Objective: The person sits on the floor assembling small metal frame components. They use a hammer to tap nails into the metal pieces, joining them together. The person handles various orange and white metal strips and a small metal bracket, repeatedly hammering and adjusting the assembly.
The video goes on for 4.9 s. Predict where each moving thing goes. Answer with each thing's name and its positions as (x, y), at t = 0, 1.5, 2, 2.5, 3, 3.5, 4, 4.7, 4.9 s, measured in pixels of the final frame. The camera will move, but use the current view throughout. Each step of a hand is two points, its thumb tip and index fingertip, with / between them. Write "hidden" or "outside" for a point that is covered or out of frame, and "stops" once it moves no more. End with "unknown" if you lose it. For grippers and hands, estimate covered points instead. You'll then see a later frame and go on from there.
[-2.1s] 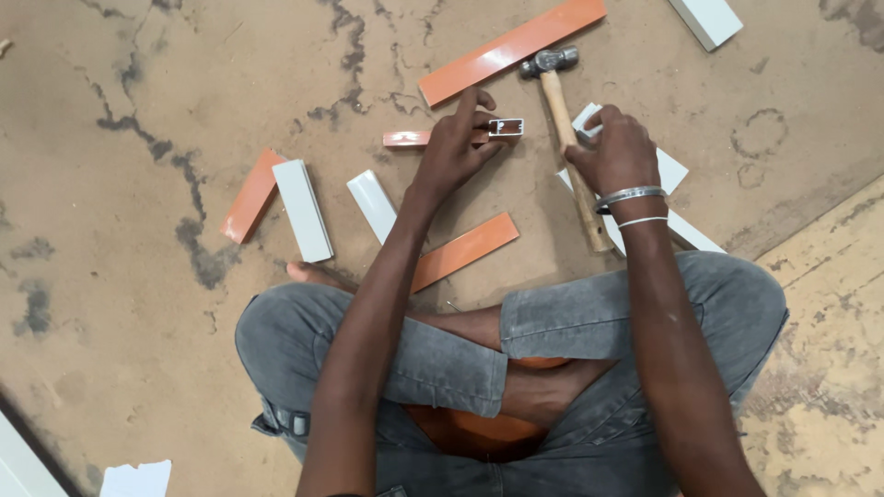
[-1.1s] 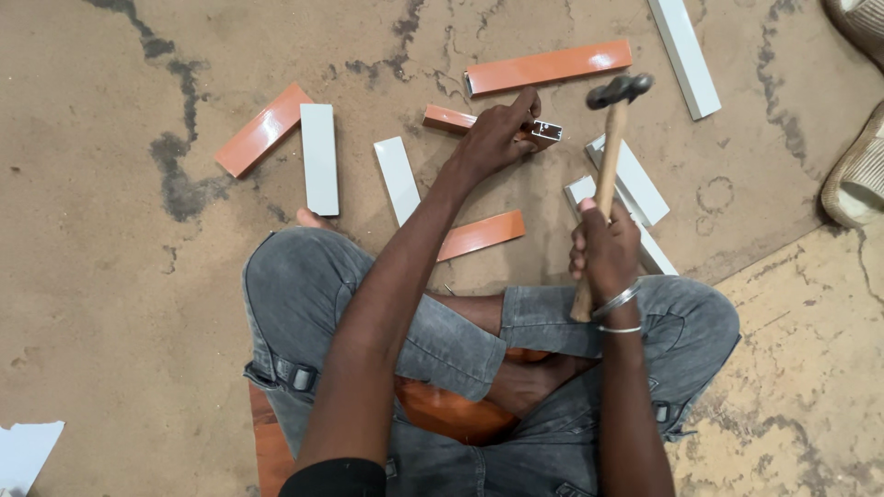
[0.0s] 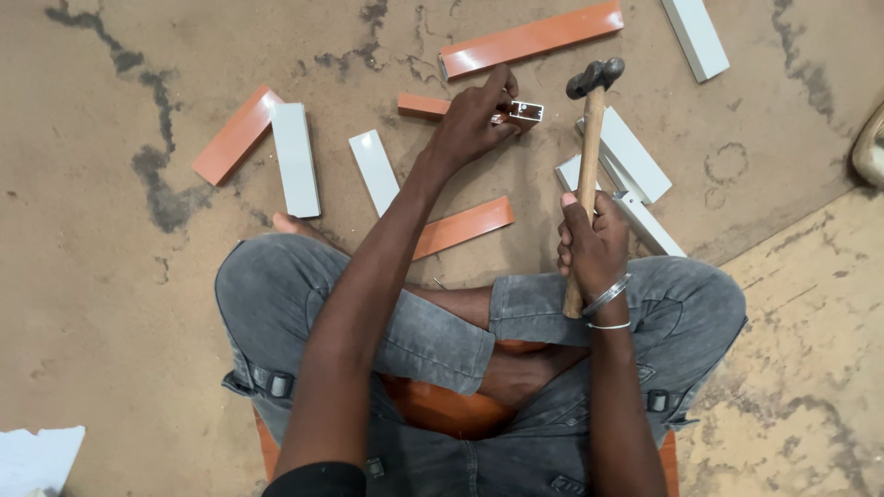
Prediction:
ball-peen hammer with wooden handle: (587, 177) (635, 165) (550, 173) (537, 180) (640, 176) (546, 202) (566, 178) (525, 182) (541, 178)
short orange hollow metal profile: (524, 112) (523, 104) (518, 105) (518, 102) (519, 99) (520, 105) (522, 95) (510, 98) (521, 92)
orange grooved metal strip: (459, 112) (467, 101) (457, 101) (454, 100) (451, 100) (455, 103) (455, 94) stops
left hand: (519, 127)/(508, 91) (520, 117)/(511, 85) (519, 117)/(507, 85) (516, 114)/(503, 79) (512, 109)/(498, 77) (508, 103)/(503, 76) (516, 110)/(501, 76) stops
right hand: (566, 196)/(567, 211) (598, 182)/(588, 194) (531, 196)/(534, 207) (528, 199)/(533, 211) (591, 235)/(578, 238) (536, 219)/(541, 238) (551, 213)/(553, 231) (520, 196)/(534, 213) (534, 206)/(540, 218)

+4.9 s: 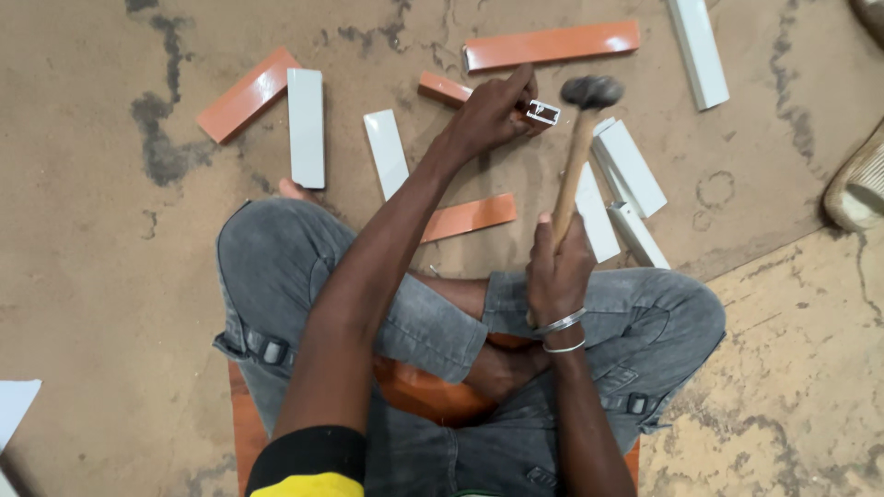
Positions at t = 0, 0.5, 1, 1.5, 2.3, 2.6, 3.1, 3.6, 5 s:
ball-peen hammer with wooden handle: (569, 191) (605, 160) (569, 149) stops
short orange hollow metal profile: (541, 113) (540, 119) (535, 120) (538, 129) (560, 128) (587, 112) (565, 136) (582, 125) (590, 113)
orange grooved metal strip: (478, 99) (477, 104) (475, 107) (476, 110) (474, 112) (473, 112) (478, 113) (510, 100) (498, 140)
left hand: (538, 131)/(525, 98) (532, 131)/(524, 95) (522, 133)/(524, 97) (518, 127)/(526, 97) (528, 134)/(520, 97) (517, 136)/(521, 102) (501, 128)/(513, 107) (520, 46)/(516, 20) (529, 142)/(547, 129)
right hand: (546, 220)/(547, 234) (585, 179)/(589, 198) (541, 146)/(562, 100) (538, 139)/(542, 116) (560, 136)/(570, 116) (575, 120)/(596, 104) (554, 146)/(575, 133) (580, 124)/(595, 110) (594, 128)/(610, 104)

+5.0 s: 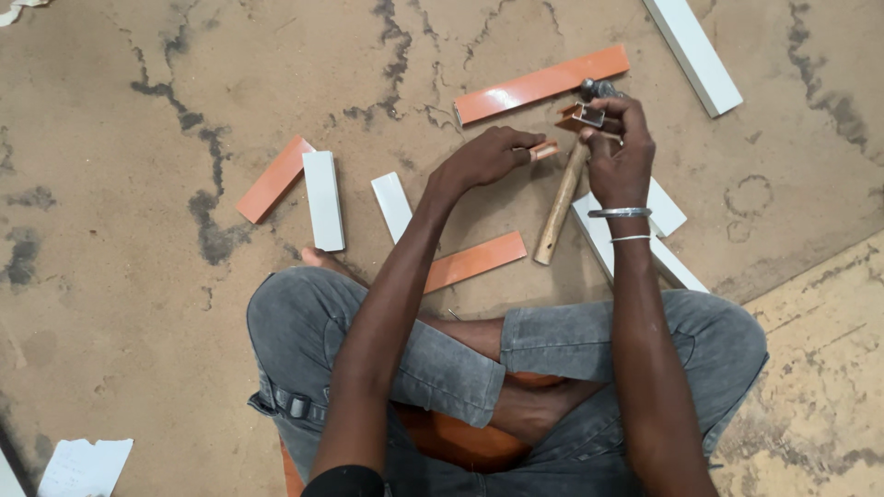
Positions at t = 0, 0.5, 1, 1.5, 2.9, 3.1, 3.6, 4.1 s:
short orange hollow metal profile: (580, 117) (563, 135) (553, 139) (552, 140) (537, 149) (539, 148) (543, 149) (545, 140)
left hand: (531, 156)/(548, 138) (526, 154)/(545, 118) (555, 162)/(554, 113) (548, 158)/(548, 120) (535, 161)/(526, 132) (537, 159)/(526, 132) (541, 158)/(532, 132) (541, 152)/(528, 128)
right hand: (589, 131)/(598, 105) (579, 145)/(576, 102) (564, 148)/(564, 109) (600, 134)/(599, 98) (591, 122)/(601, 95) (592, 123)/(601, 96) (591, 123)/(601, 96) (588, 152)/(595, 162)

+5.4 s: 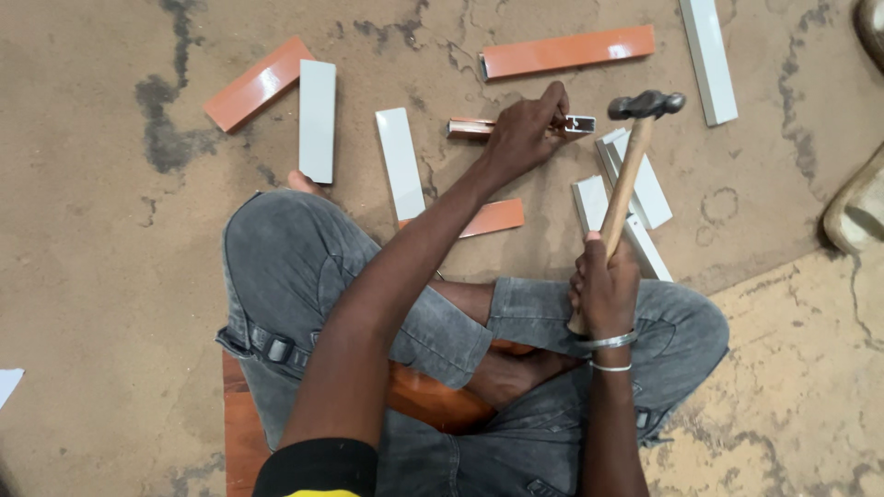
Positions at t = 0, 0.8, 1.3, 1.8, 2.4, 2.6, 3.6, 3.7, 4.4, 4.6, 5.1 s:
ball-peen hammer with wooden handle: (617, 204) (689, 211) (623, 207) (601, 206) (604, 205) (640, 169) (621, 140) stops
short orange hollow metal profile: (579, 126) (583, 120) (582, 124) (580, 126) (575, 120) (574, 126) (642, 124) (641, 124) (631, 126) stops
orange grooved metal strip: (514, 128) (515, 126) (515, 128) (514, 134) (509, 127) (508, 133) (507, 142) (507, 142) stops
left hand: (566, 129)/(559, 106) (565, 128)/(561, 104) (566, 124)/(563, 102) (567, 131)/(558, 108) (558, 128)/(554, 107) (560, 130)/(554, 108) (542, 146)/(555, 118) (542, 147)/(556, 121) (546, 157)/(563, 131) stops
right hand: (595, 233)/(591, 251) (621, 256)/(612, 265) (590, 245)/(587, 261) (571, 243)/(575, 258) (570, 241)/(572, 260) (605, 197)/(611, 224) (638, 134)/(648, 111) (640, 135)/(646, 111) (628, 137)/(636, 112) (627, 139)/(635, 114) (624, 144)/(633, 117)

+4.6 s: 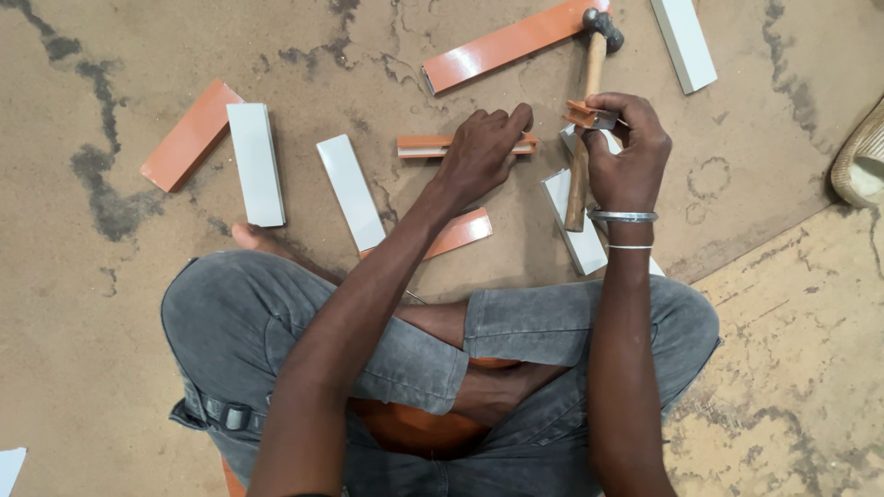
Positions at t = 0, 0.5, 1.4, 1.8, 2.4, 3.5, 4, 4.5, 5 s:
short orange hollow metal profile: (590, 116) (590, 120) (557, 126) (556, 133) (552, 130) (534, 137) (514, 142) stops
orange grooved metal strip: (467, 145) (470, 144) (471, 137) (491, 124) (483, 95) (432, 137) stops
left hand: (508, 152)/(524, 126) (512, 151)/(521, 124) (427, 147)/(427, 113) (464, 158)/(460, 111) (489, 142)/(499, 75) (441, 138)/(441, 139) (481, 149)/(486, 122) (495, 147)/(503, 116) (491, 149)/(499, 120)
right hand: (589, 128)/(594, 101) (587, 134)/(592, 105) (547, 139)/(567, 113) (546, 145)/(563, 121) (548, 145)/(563, 119) (533, 147)/(537, 124) (512, 156)/(519, 132) stops

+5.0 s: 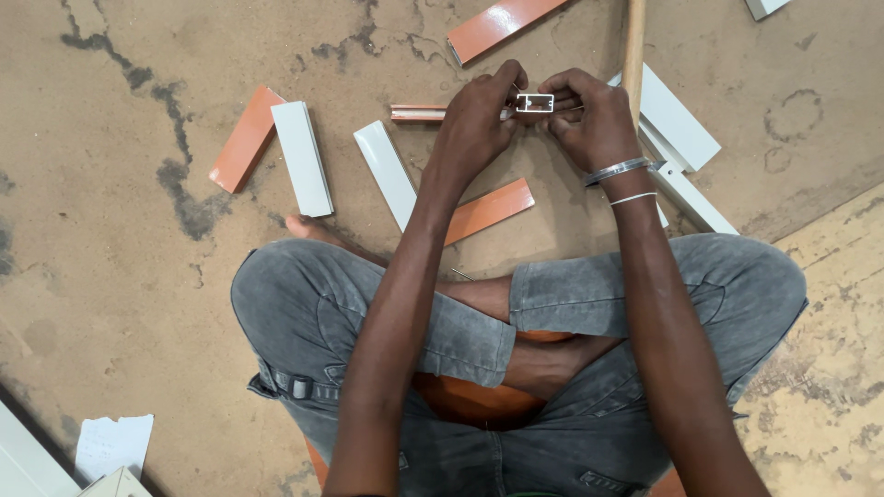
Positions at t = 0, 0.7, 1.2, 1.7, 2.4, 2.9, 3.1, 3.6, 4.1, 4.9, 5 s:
short orange hollow metal profile: (535, 105) (530, 104) (530, 110) (533, 106) (519, 111) (516, 115) (515, 114) (514, 111) (517, 110) (522, 106) (524, 106)
right hand: (548, 120)/(547, 92) (539, 123)/(542, 97) (541, 123)/(544, 102) (546, 125)/(548, 103) (546, 126)/(547, 105) (540, 130)/(542, 107) (540, 130)/(541, 108) (540, 129)/(540, 107) (537, 129)/(537, 107) (540, 123)/(542, 104) (548, 119)/(548, 98)

